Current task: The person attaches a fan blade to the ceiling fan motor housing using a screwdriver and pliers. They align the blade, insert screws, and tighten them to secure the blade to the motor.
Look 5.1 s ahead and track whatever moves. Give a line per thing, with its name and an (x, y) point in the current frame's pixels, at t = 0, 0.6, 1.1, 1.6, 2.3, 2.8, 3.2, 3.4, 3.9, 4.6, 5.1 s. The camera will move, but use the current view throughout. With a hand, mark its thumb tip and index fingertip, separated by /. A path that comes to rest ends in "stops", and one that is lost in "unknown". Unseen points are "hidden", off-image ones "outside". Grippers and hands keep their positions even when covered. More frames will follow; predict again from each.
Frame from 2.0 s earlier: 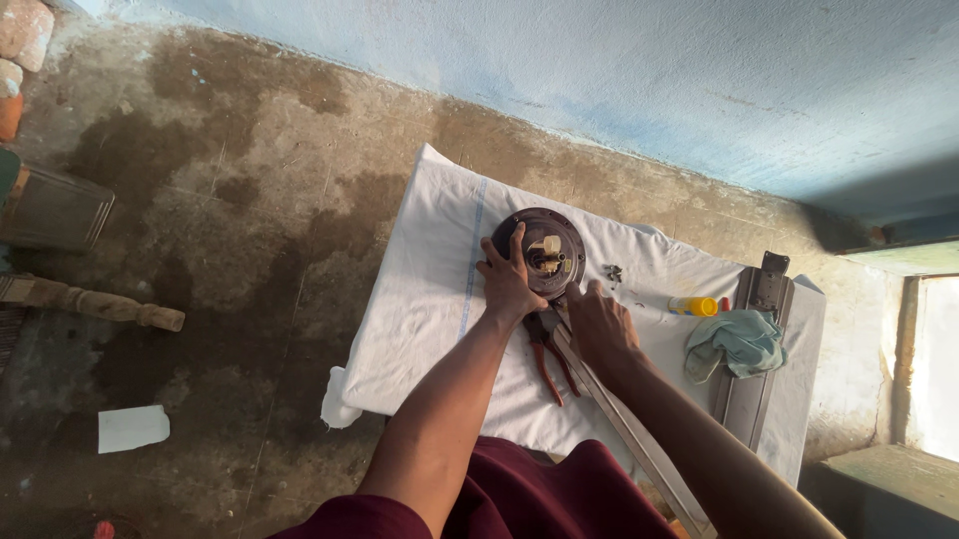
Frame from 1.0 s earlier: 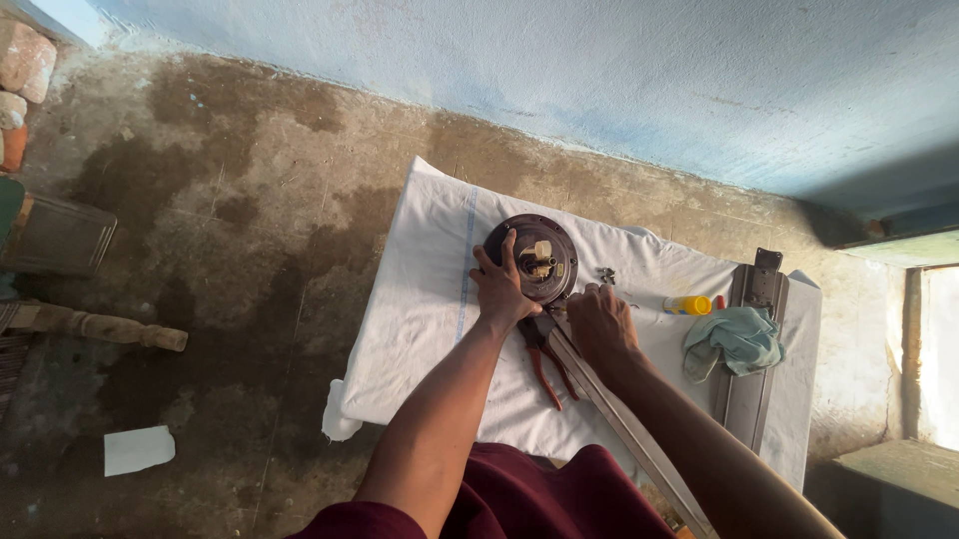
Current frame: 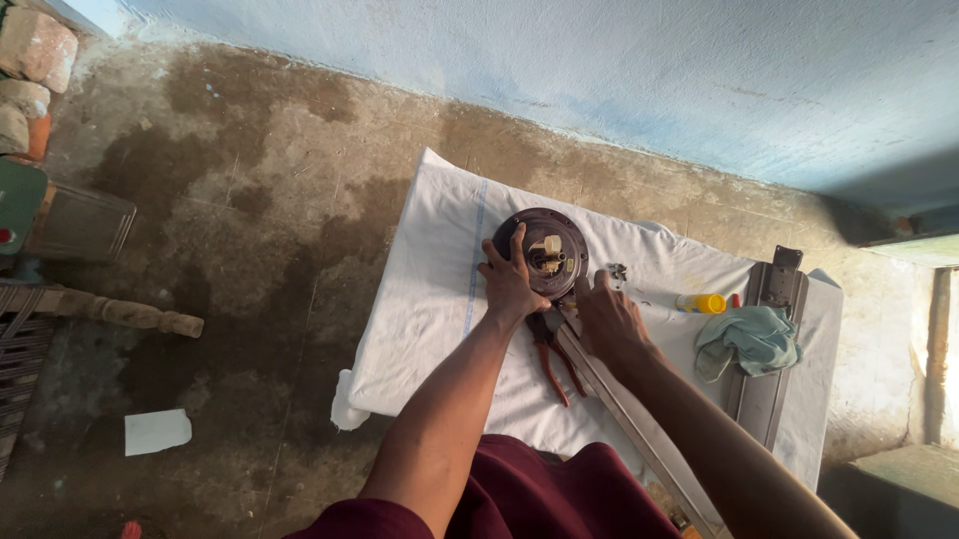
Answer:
green and yellow screwdriver: hidden hidden hidden hidden hidden hidden hidden hidden hidden (572, 315) (631, 326)
left hand: (550, 307)/(518, 221) (551, 307)/(518, 223) (549, 306)/(519, 222) (549, 307)/(519, 222) (550, 302)/(520, 220) (548, 303)/(518, 221) (545, 295)/(516, 217) (544, 293)/(515, 216) (545, 289)/(515, 215) (544, 307)/(517, 234) (502, 286)/(488, 266)
right hand: (587, 313)/(587, 289) (597, 311)/(592, 306) (594, 313)/(595, 315) (574, 301)/(597, 311) (589, 313)/(583, 310) (587, 318)/(574, 302) (585, 317)/(563, 301) (582, 316)/(562, 302) (575, 308)/(555, 295) (582, 324)/(568, 308) (627, 336)/(630, 325)

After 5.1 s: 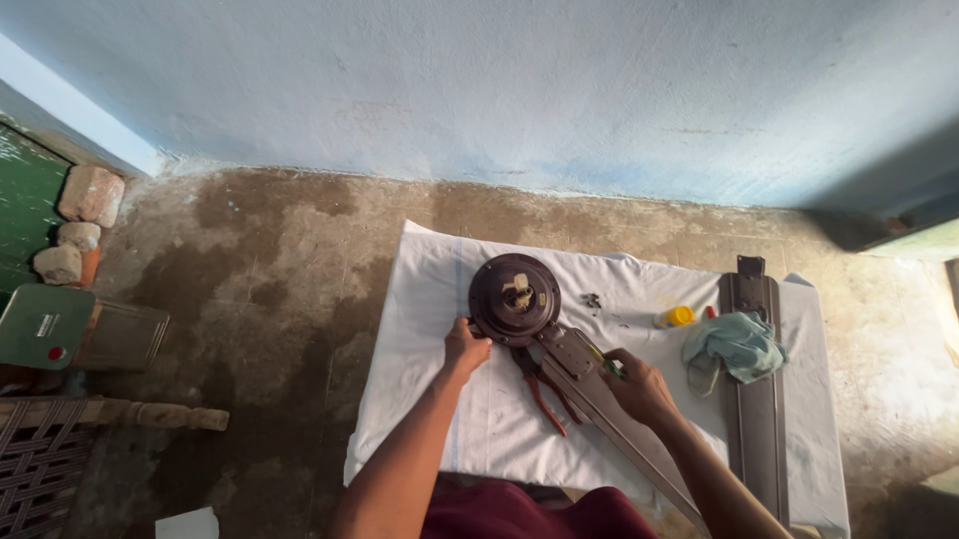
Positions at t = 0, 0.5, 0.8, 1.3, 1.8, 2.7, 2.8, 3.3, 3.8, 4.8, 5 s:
green and yellow screwdriver: (607, 361) (592, 309) (577, 292) (572, 290) stops
left hand: (489, 340)/(475, 323) (532, 341)/(477, 277) (555, 330)/(502, 265) (543, 324)/(498, 262) stops
right hand: (602, 370)/(607, 359) (593, 317)/(593, 306) (579, 300)/(579, 288) (578, 291)/(580, 296) (589, 294)/(587, 295) (579, 296)/(575, 295) (579, 293)/(576, 293) (578, 294)/(575, 296) (582, 301)/(582, 305) (575, 304)/(587, 299) (578, 297)/(580, 294)

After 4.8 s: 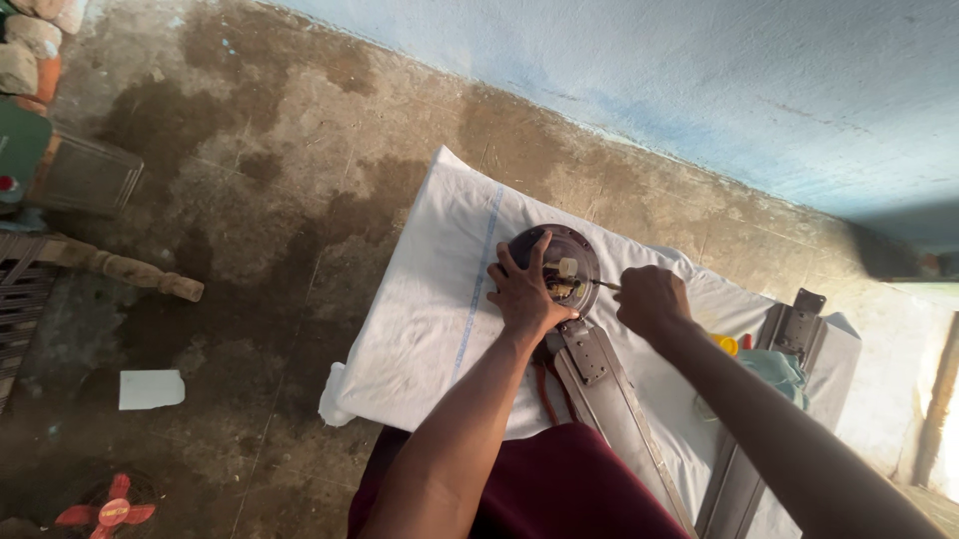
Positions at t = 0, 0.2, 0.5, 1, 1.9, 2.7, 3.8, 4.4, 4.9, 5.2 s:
right hand: (616, 299)/(631, 296) (624, 296)/(627, 292) (618, 300)/(624, 297) (620, 292)/(630, 290) (621, 286)/(624, 287) (626, 296)/(616, 288) (620, 284)/(627, 284) (637, 308)/(652, 301) (591, 284)/(603, 284) (597, 284)/(601, 274)

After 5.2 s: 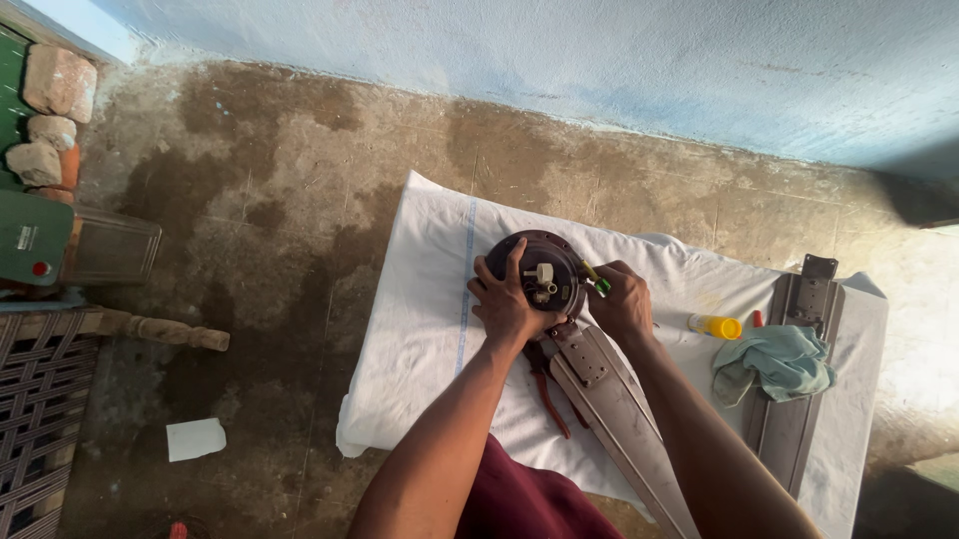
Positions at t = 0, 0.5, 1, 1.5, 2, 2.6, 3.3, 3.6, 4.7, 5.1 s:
green and yellow screwdriver: (595, 279) (598, 273) (593, 277) (590, 281) (601, 274) (591, 280) (591, 279) (593, 281) (594, 278) (659, 267)
right hand: (586, 285)/(590, 274) (585, 282)/(594, 275) (580, 284)/(588, 282) (592, 286)/(589, 274) (584, 287)/(593, 274) (584, 285)/(586, 275) (586, 287)/(589, 276) (585, 286)/(589, 277) (589, 283)/(592, 271) (647, 279)/(652, 268)

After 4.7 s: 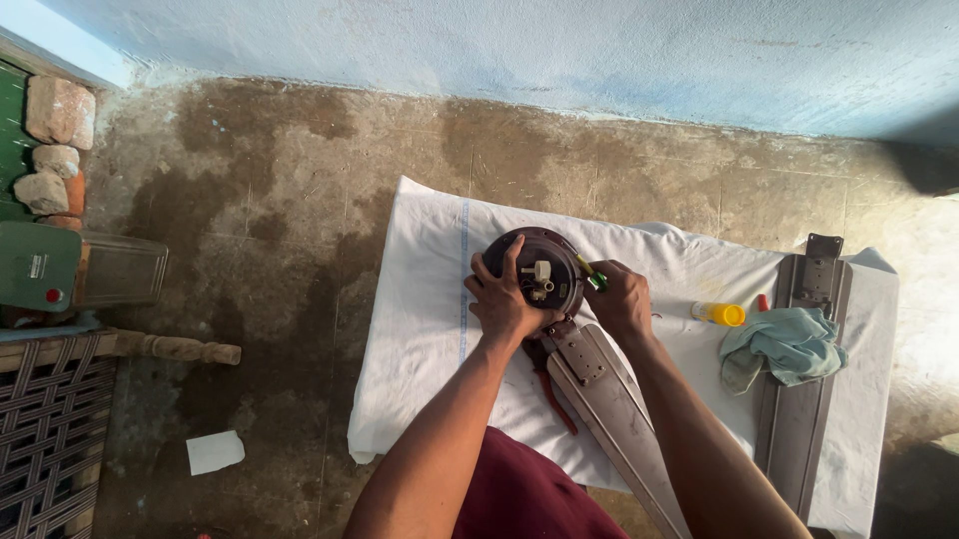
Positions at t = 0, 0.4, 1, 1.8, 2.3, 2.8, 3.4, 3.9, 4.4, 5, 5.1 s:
dark brown ceiling fan motor with one blade: (535, 274) (536, 279) (532, 282) (529, 286) (526, 284) (520, 282) (525, 283) (521, 307) (507, 364) (542, 366) (545, 361)
green and yellow screwdriver: (590, 274) (661, 258) (632, 339) (625, 336) (626, 325) (619, 320) (624, 316) (628, 304) (588, 279) (631, 279) (673, 330)
left hand: (561, 318)/(520, 239) (560, 321)/(521, 242) (557, 322)/(517, 241) (555, 324)/(508, 244) (547, 319)/(479, 252) (514, 306)/(477, 302) (495, 289)/(471, 245) (477, 301)/(478, 284) (463, 321)/(484, 326) (509, 366)/(515, 364) (514, 369)/(519, 361)
right hand: (585, 279)/(588, 267) (647, 271)/(651, 259) (596, 364)/(624, 345) (604, 350)/(620, 348) (591, 345)/(615, 336) (594, 330)/(608, 330) (598, 326)/(615, 323) (610, 324)/(628, 313) (594, 299)/(601, 287) (598, 280)/(605, 264) (618, 319)/(643, 303)

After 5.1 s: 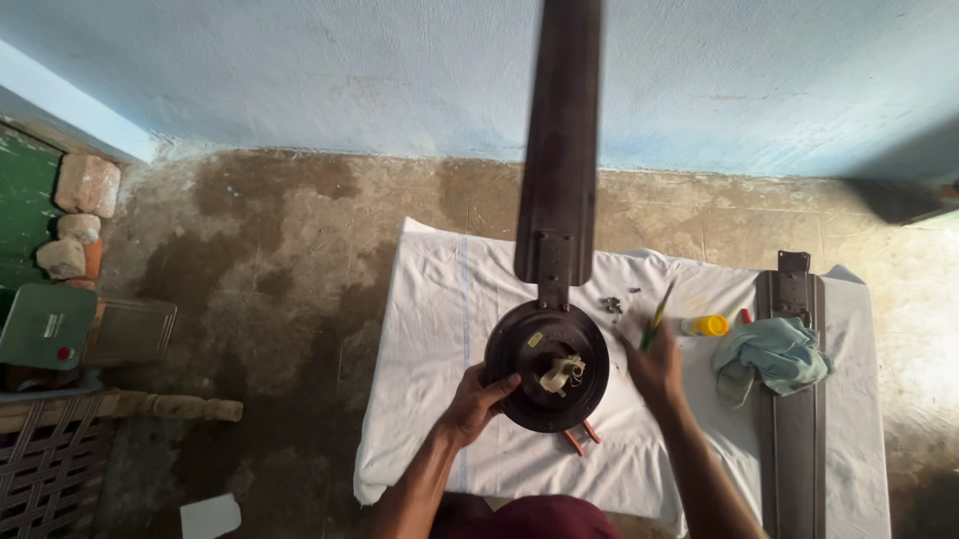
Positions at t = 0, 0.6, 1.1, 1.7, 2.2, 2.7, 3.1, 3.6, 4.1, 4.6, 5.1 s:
dark brown ceiling fan motor with one blade: (547, 365) (524, 333) (520, 328) (516, 326) (514, 325) (520, 322) (532, 331) (532, 331) (532, 331) (532, 331) (507, 314)
green and yellow screwdriver: (656, 317) (596, 321) (584, 309) (609, 317) (630, 392) (647, 357) stops
pale green cloth rag: (772, 356) (772, 356) (772, 356) (772, 356) (772, 356) (766, 338) (671, 377) stops
dark brown fan blade: (793, 409) (793, 409) (793, 409) (793, 409) (793, 409) (793, 409) (793, 409) (792, 385) (827, 398) (887, 422) (730, 366)
left hand: (518, 377)/(523, 373) (520, 373)/(514, 359) (519, 362)/(514, 349) (510, 359)/(499, 346) (535, 357)/(452, 321) (548, 356)/(460, 317) (684, 399)/(661, 356) (754, 438)/(757, 380) (724, 420)/(714, 369) (619, 367)/(618, 345) (513, 348)/(491, 353)
right hand: (612, 325)/(633, 310) (571, 333)/(581, 332) (561, 321)/(570, 321) (587, 334)/(599, 336) (637, 387)/(649, 374) (764, 353)/(788, 322) (760, 388)/(768, 368) (771, 412)/(846, 395) (800, 424)/(890, 404) (854, 431)/(944, 427) (769, 442)/(789, 363)

